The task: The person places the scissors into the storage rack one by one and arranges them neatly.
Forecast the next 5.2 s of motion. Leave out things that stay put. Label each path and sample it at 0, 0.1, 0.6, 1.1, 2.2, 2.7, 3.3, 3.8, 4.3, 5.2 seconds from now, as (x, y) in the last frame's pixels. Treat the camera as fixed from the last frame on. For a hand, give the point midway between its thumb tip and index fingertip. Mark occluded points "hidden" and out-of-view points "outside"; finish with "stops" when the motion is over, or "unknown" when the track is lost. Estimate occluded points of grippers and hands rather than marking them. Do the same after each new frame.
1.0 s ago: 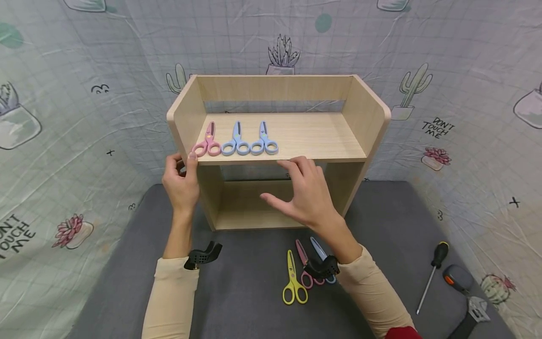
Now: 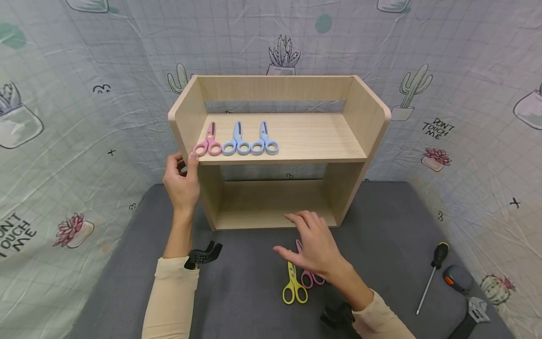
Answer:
yellow scissors: (293, 281) (293, 281) (293, 281) (293, 281) (291, 280) (290, 280) (288, 277) (286, 267) (289, 258) (297, 227)
right hand: (279, 234) (280, 239) (285, 253) (287, 272) (285, 291) (287, 291) (285, 286) (283, 278) (286, 268) (296, 239)

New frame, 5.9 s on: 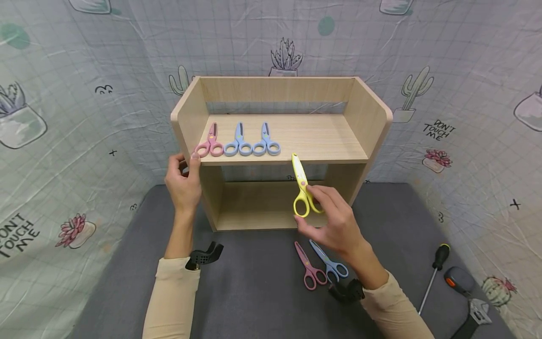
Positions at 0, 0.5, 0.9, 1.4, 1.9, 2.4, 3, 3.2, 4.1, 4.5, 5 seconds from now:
yellow scissors: (303, 190) (299, 161) (298, 145) (296, 140) stops
right hand: (300, 203) (296, 173) (293, 155) (290, 146) (288, 143) (288, 145) (290, 145) (293, 147) (299, 215) (301, 240) (309, 261)

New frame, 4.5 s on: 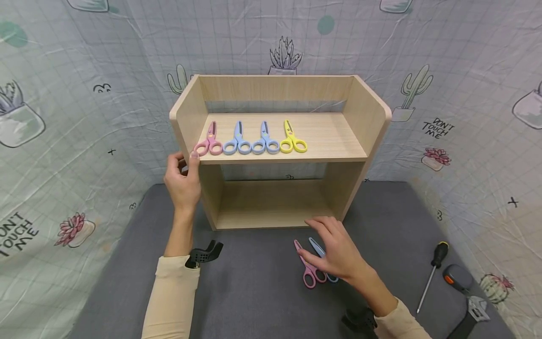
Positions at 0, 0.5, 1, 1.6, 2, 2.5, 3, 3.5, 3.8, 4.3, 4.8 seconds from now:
pink scissors: (308, 267) (308, 267) (308, 267) (307, 267) (306, 266) (306, 267) (305, 267) (303, 270) (302, 269) (300, 265) (298, 258)
right hand: (301, 238) (308, 259) (307, 280) (308, 285) (308, 280) (311, 279) (310, 278) (308, 282) (307, 281) (304, 278) (302, 272)

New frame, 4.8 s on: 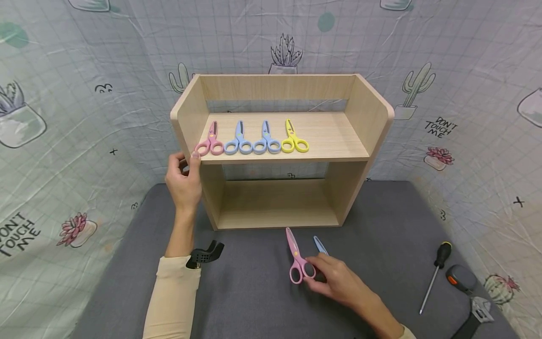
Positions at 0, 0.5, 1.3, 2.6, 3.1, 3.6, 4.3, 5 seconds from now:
pink scissors: (299, 259) (297, 251) (302, 231) (323, 148) (322, 134) (323, 132) (319, 137) (319, 137)
right hand: (303, 272) (303, 265) (310, 246) (328, 163) (328, 146) stops

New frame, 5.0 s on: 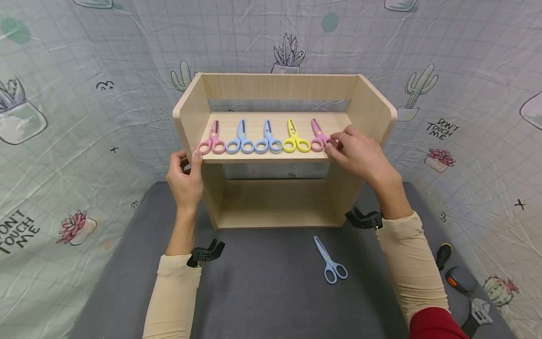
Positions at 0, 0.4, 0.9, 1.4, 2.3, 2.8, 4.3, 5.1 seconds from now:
right hand: (329, 145) (330, 141) (338, 151) (337, 175) (331, 219) (332, 239) (330, 274) (330, 276)

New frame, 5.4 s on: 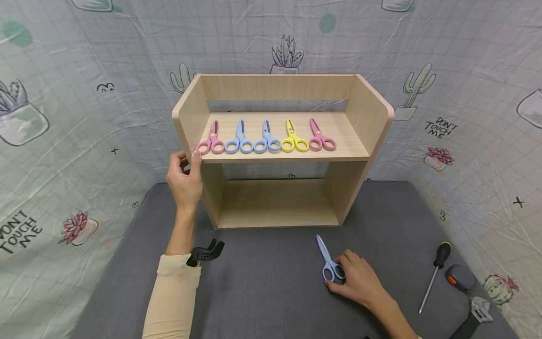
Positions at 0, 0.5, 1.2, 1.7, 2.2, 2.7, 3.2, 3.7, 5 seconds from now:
light blue scissors: (329, 261) (330, 260) (328, 254) (331, 247) (335, 236) (343, 222) (352, 198) (357, 174) (350, 144)
right hand: (330, 274) (331, 273) (330, 266) (331, 260) (335, 249) (344, 235) (352, 211) (356, 187) (350, 156)

